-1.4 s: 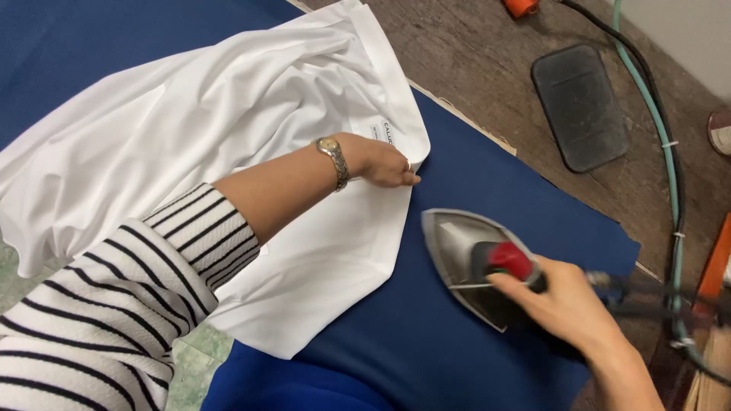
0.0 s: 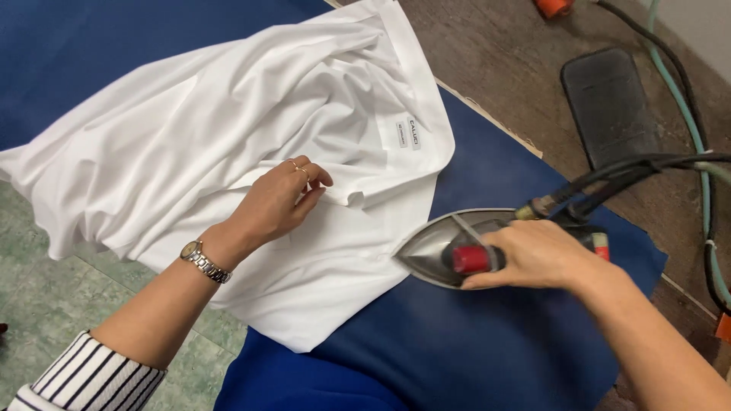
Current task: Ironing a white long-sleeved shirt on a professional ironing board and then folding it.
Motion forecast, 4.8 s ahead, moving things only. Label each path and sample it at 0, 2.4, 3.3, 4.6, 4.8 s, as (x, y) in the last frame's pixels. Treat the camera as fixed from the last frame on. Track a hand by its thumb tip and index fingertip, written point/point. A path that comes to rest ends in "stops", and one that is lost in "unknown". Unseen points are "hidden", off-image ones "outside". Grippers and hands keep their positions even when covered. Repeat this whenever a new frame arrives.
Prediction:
white long-sleeved shirt: (257, 154) (148, 98) (166, 162) (200, 42) (213, 23)
steam iron with black and red handle: (480, 251) (586, 291) stops
left hand: (318, 190)/(322, 186) (273, 157)/(297, 142) (72, 131)/(92, 99) outside (306, 99)/(318, 53)
right hand: (463, 285)/(492, 269) (468, 329)/(484, 321) (676, 156)/(698, 136) (504, 286)/(500, 273) (497, 280)/(499, 266)

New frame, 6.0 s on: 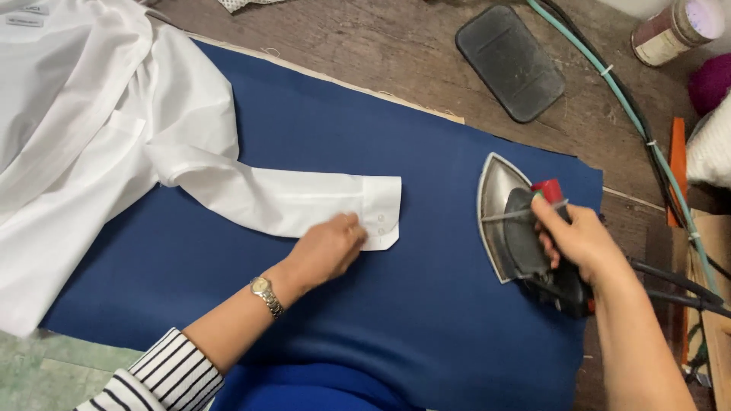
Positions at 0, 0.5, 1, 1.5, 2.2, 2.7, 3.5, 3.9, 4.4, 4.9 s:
white long-sleeved shirt: (108, 143) (104, 145) (94, 127) (90, 128) (47, 151) (16, 159) (50, 150) (46, 164) (11, 192) (120, 204)
steam iron with black and red handle: (531, 234) (452, 282) (423, 224) (433, 197) (509, 199) (504, 190) stops
left hand: (362, 242)/(350, 246) (353, 233)/(346, 230) (369, 175)/(361, 177) (334, 173)/(324, 155) (342, 299)/(335, 302) (147, 137)/(147, 130) outside/(105, 29) outside outside (74, 49)/(89, 47)
right hand: (532, 199)/(542, 234) (431, 285)/(460, 297) (393, 212)/(429, 225) (399, 181)/(434, 203) (498, 152)/(521, 190) (404, 238)/(418, 240) (469, 297)/(462, 296) (495, 295)/(488, 293) (531, 326)/(535, 329) (543, 342)/(547, 342)

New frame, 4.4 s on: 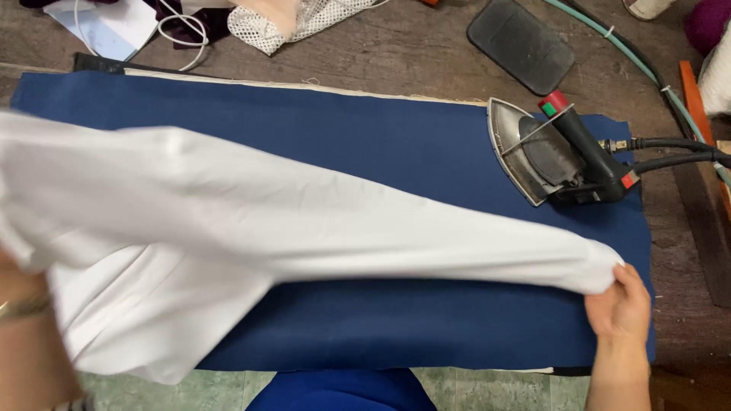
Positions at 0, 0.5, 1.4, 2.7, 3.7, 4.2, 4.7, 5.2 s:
white long-sleeved shirt: (194, 228) (252, 229) (243, 233) (244, 215) (255, 228) (249, 228) (234, 231) (230, 238)
steam iron with black and red handle: (548, 154) (548, 154) (548, 154) (548, 154) (552, 158) (515, 243) (466, 244) (357, 197)
left hand: (31, 92)/(60, 99) (174, 111)/(182, 106) (328, 265)/(339, 246) (338, 200)/(348, 192) (298, 116)/(295, 100) (283, 129)/(277, 113) (274, 125)/(257, 125) (266, 118)/(257, 119)
right hand: (612, 269)/(617, 271) (621, 285)/(625, 284) (600, 272)/(621, 268) (454, 273)/(459, 242) (544, 112)/(553, 142) (499, 234)/(502, 233) (433, 235)/(459, 244) (311, 161)/(349, 185)

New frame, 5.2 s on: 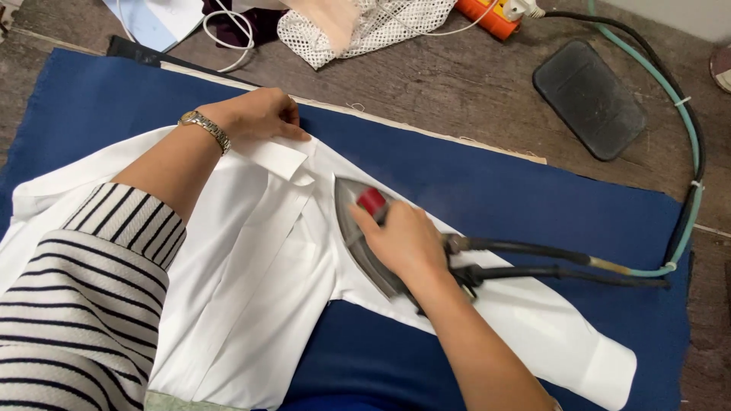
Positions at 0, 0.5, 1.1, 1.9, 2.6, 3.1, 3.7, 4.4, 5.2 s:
steam iron with black and red handle: (386, 240) (391, 263) (545, 324) (380, 233) (591, 205) (597, 201) (597, 201) (598, 202) (421, 259)
left hand: (304, 139)/(294, 137) (307, 138)/(295, 136) (306, 140)/(295, 137) (299, 141)/(293, 139) (233, 134)/(187, 111) (186, 157)/(144, 162) (141, 113)/(138, 116) (173, 129)/(175, 131) (171, 124)/(171, 128)
right hand: (348, 209)/(383, 238) (363, 259)/(396, 264) (537, 312)/(555, 334) (335, 220)/(375, 232) (584, 156)/(610, 192) (629, 283)/(628, 287) (593, 328)/(595, 329) (610, 171)/(602, 191) (391, 267)/(436, 274)

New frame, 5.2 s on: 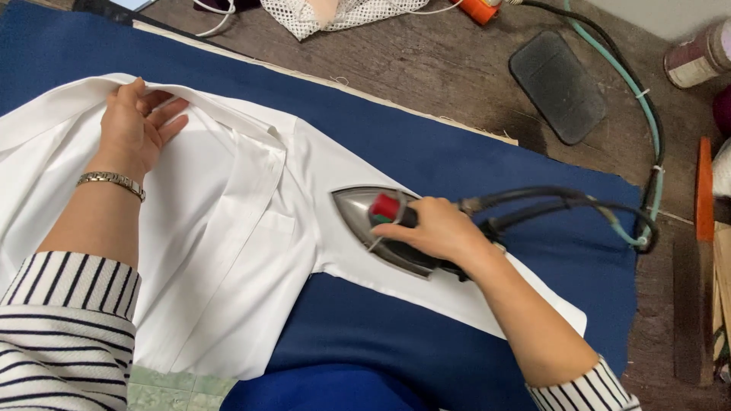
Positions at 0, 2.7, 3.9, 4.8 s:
white long-sleeved shirt: (223, 228) (203, 132) (219, 168) (221, 177)
steam iron with black and red handle: (400, 228) (623, 219) (623, 219) (599, 202)
left hand: (142, 83)/(142, 88) outside/(6, 153) (334, 241)/(340, 205) (332, 308)/(342, 286)
right hand: (372, 232)/(415, 238) (621, 313)/(621, 307) (505, 275)/(518, 261) (582, 168)/(579, 184)

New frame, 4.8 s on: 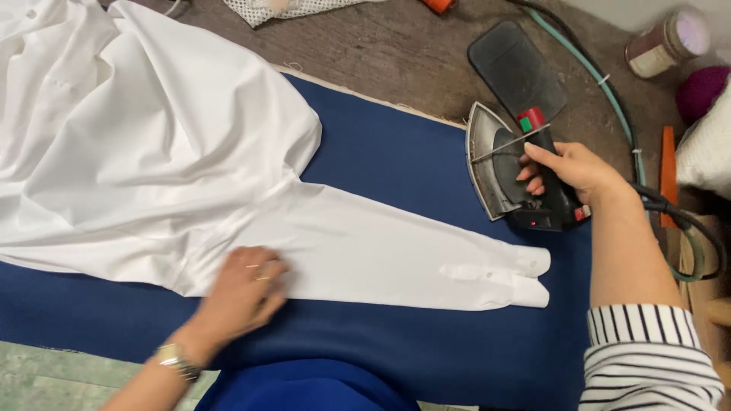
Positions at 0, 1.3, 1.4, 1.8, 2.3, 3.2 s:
steam iron with black and red handle: (523, 171) (313, 237) (293, 231) (306, 261) (228, 267) (398, 277)
left hand: (277, 289)/(287, 267) (123, 240)/(75, 225) (144, 248)/(101, 233) (162, 245)/(151, 241) (142, 243)/(142, 241) (139, 265)/(132, 245)
right hand: (526, 147)/(526, 164) (331, 228)/(377, 248) (315, 223)/(360, 241) (357, 250)/(397, 261) (265, 279)/(314, 265) (407, 291)/(444, 281)

